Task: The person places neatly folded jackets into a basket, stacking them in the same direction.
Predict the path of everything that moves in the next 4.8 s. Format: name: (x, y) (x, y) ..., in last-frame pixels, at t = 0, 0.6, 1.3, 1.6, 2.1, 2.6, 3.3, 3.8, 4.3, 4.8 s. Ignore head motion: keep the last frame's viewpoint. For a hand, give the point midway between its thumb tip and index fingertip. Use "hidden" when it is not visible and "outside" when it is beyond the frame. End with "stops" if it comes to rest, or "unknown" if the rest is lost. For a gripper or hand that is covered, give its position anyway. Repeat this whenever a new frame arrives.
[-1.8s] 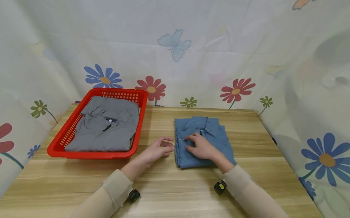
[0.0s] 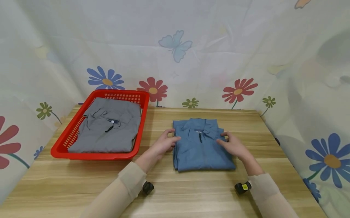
folded blue jacket: (201, 144) (199, 143) (197, 145) (198, 145) (198, 145) (197, 143) (191, 139) (186, 137) (181, 135) (173, 131)
left hand: (174, 133) (174, 131) (175, 136) (174, 137) (174, 137) (173, 133) (167, 129) (162, 127) (155, 125) (147, 121)
right hand: (214, 137) (213, 136) (211, 139) (210, 139) (210, 138) (210, 136) (206, 133) (203, 131) (199, 128) (191, 123)

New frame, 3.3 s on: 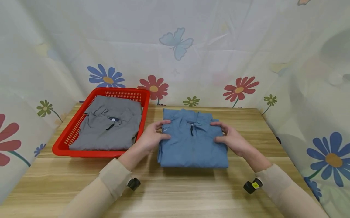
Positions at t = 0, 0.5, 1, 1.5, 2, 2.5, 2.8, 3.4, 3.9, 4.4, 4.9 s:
folded blue jacket: (192, 137) (188, 135) (182, 133) (174, 130) (164, 125) (151, 119) (143, 116) (126, 117) (113, 118) (105, 118) (103, 119)
left hand: (168, 128) (163, 125) (156, 123) (148, 119) (138, 114) (127, 109) (119, 107) (105, 107) (94, 108) (86, 108) (84, 108)
right hand: (207, 131) (204, 129) (200, 126) (192, 121) (182, 116) (171, 110) (163, 108) (149, 108) (138, 110) (129, 112) (128, 113)

